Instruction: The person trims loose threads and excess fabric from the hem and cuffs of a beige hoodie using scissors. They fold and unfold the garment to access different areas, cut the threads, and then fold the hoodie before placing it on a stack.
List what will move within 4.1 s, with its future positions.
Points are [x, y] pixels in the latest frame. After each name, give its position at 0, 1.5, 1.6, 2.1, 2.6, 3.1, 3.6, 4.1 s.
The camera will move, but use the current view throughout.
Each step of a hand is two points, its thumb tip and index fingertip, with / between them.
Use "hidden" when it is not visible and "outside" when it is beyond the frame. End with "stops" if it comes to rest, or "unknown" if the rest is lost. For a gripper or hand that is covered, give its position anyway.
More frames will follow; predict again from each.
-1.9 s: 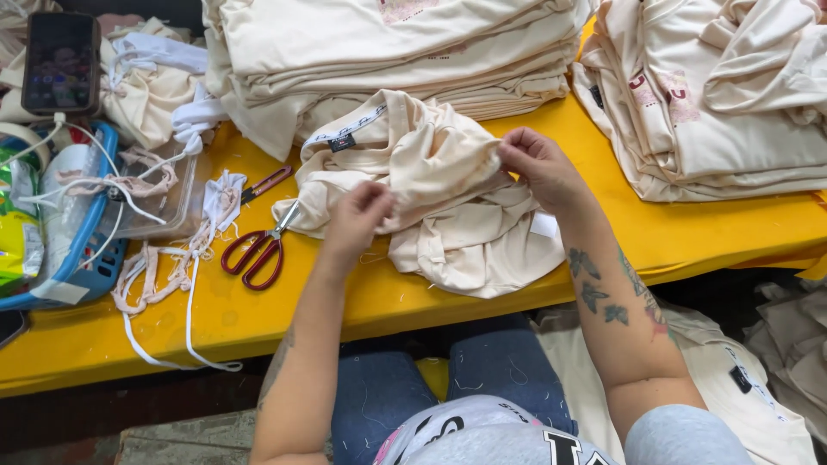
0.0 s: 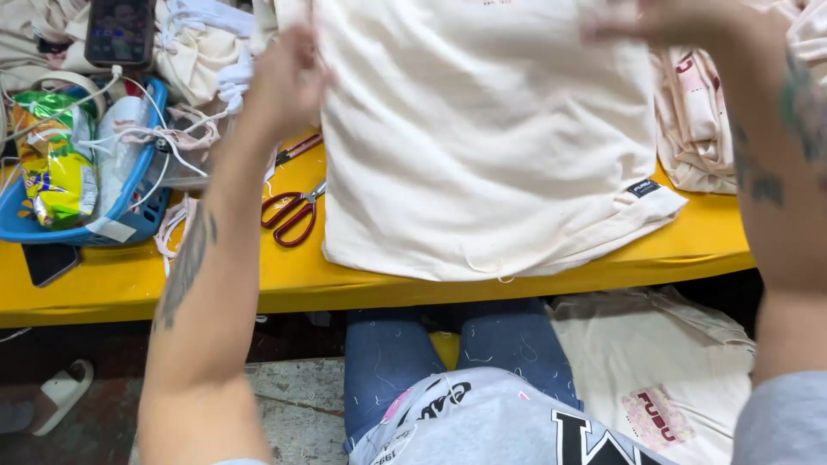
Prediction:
beige printed shirt: [485, 136] [460, 92] [459, 91] [462, 83] [466, 82] [466, 88] [469, 140] [470, 163]
left hand: [337, 84]/[326, 47] [290, 199]/[284, 184] [289, 202]/[282, 185] [270, 197]/[271, 189] [250, 204]/[262, 189] [256, 198]/[262, 182] [295, 228]/[296, 211] [303, 237]/[297, 247]
right hand: [592, 76]/[611, 31] [663, 80]/[635, 86] [666, 81]/[642, 86] [668, 61]/[665, 81] [687, 70]/[667, 70] [682, 104]/[670, 86] [679, 210]/[673, 177] [671, 251]/[676, 247]

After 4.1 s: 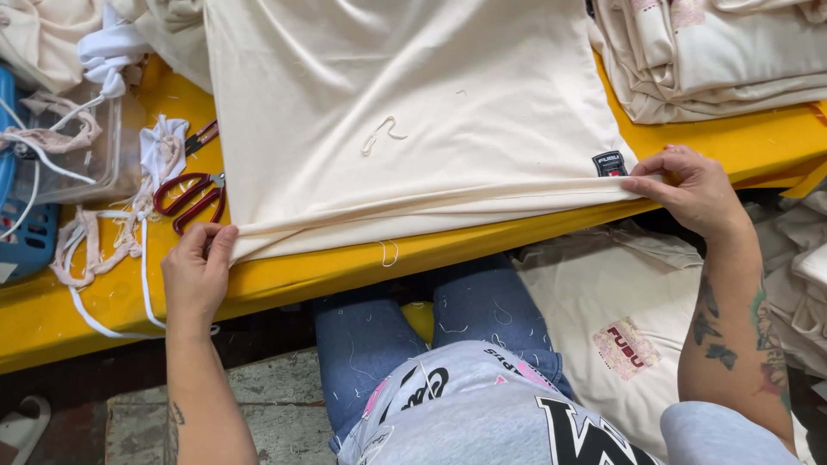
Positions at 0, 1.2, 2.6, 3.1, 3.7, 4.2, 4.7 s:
beige printed shirt: [407, 116] [412, 106] [378, 138] [373, 122] [375, 118] [389, 123] [409, 95]
left hand: [232, 229]/[228, 241] [248, 271]/[243, 232] [402, 203]/[400, 177] [377, 169]/[376, 175] [404, 204]/[401, 177] [220, 49]/[220, 54] [239, 42]/[238, 42]
right hand: [627, 183]/[631, 178] [600, 238]/[612, 242] [403, 112]/[430, 93] [468, 36]/[471, 43] [482, 74]/[466, 64] [509, 14]/outside [276, 41]/[283, 30]

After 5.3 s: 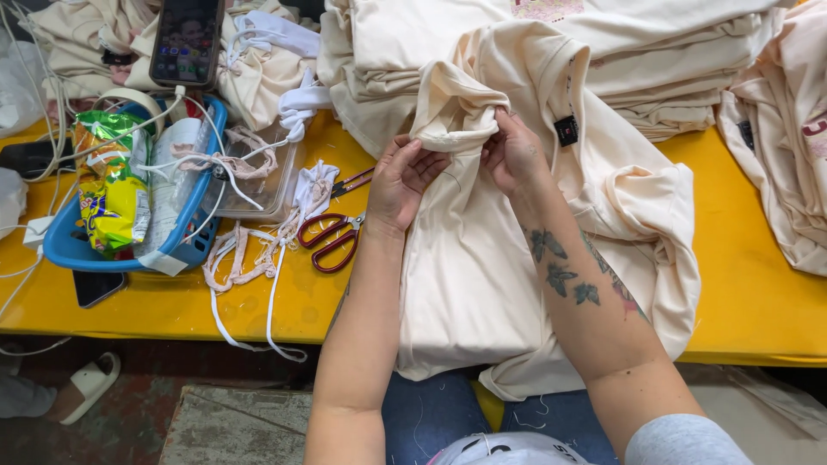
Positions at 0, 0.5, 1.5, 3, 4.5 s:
beige printed shirt: [530, 213] [539, 226] outside hidden hidden
beige printed shirt: [749, 420] [749, 420] [749, 420] [749, 420] outside
left hand: [418, 141]/[415, 141] [448, 155]/[447, 148] outside [490, 260]/[492, 233] [648, 458]/[699, 378]
right hand: [498, 105]/[498, 116] [522, 102]/[509, 102] [293, 227]/[275, 221] [679, 269]/[662, 266] outside

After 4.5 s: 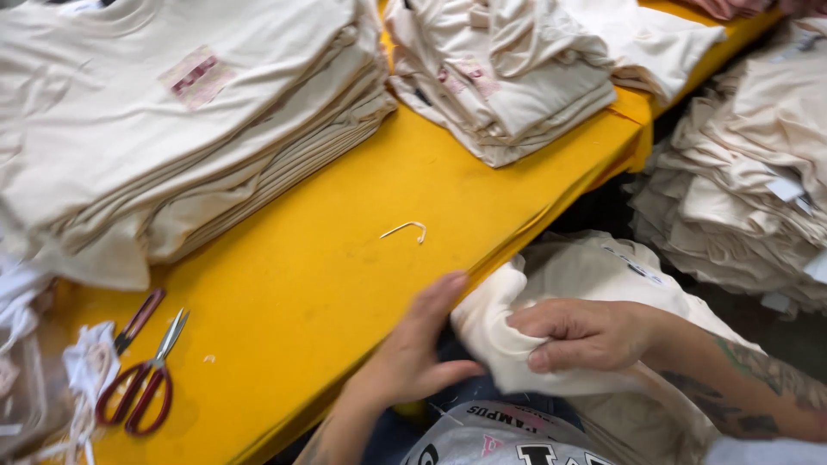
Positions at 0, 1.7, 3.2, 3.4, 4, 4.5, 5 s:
beige printed shirt: [556, 336] [324, 175] [312, 224] [301, 226] [270, 200] [262, 202] [244, 206]
left hand: [467, 359]/[451, 282] [262, 253]/[246, 234] [181, 392]/[184, 406] [167, 380]/[160, 403] [124, 380]/[125, 372] [158, 394]/[151, 393] [155, 400]/[149, 392]

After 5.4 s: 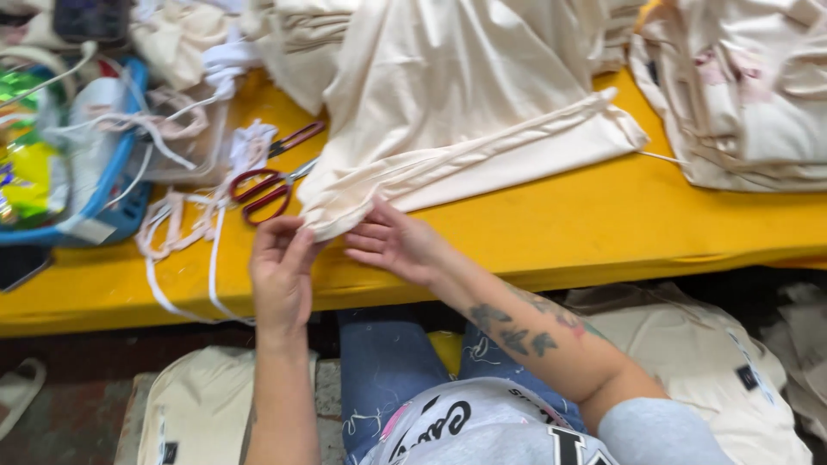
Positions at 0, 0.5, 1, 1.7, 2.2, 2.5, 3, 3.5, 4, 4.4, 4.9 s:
red-handled scissors: [277, 187] [277, 187] [277, 187] [281, 191] [343, 199] [367, 184] [326, 203] [347, 203] [308, 220] [318, 207] [317, 210]
left hand: [304, 233]/[296, 224] [335, 238]/[328, 222] [357, 223]/[349, 211] [277, 213]/[259, 206] [354, 210]/[345, 178] [367, 204]/[359, 188] [329, 224]/[319, 213] [349, 225]/[342, 204] [295, 251]/[294, 214] [300, 237]/[304, 199] [301, 238]/[303, 203]
right hand: [377, 197]/[360, 211] [437, 146]/[429, 149] [459, 140]/[473, 116] [407, 200]/[418, 189] [403, 159]/[395, 161] [401, 149]/[397, 149] [372, 179]/[384, 162] [368, 184]/[370, 172] [357, 195]/[368, 177] [358, 195]/[366, 175] [357, 197]/[361, 182]

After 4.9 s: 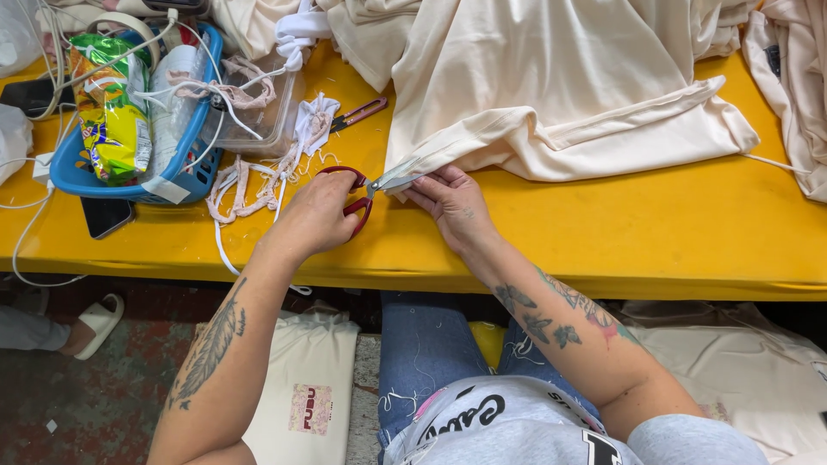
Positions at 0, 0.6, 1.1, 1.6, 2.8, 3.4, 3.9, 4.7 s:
red-handled scissors: [370, 189] [370, 189] [365, 192] [378, 187] [380, 182] [384, 180] [377, 175] [393, 168]
left hand: [351, 215]/[356, 180] [350, 215]/[355, 187] [345, 219]/[349, 193] [359, 213]/[360, 173] [359, 208]/[364, 170] [359, 207]/[365, 182] [354, 206]/[359, 163] [374, 196]/[378, 164]
right hand: [410, 179]/[416, 163] [409, 179]/[413, 164] [428, 163]/[433, 153] [422, 170]/[428, 159] [429, 164]/[437, 154] [429, 166]/[434, 154] [437, 157]/[445, 146] [428, 166]/[440, 151]

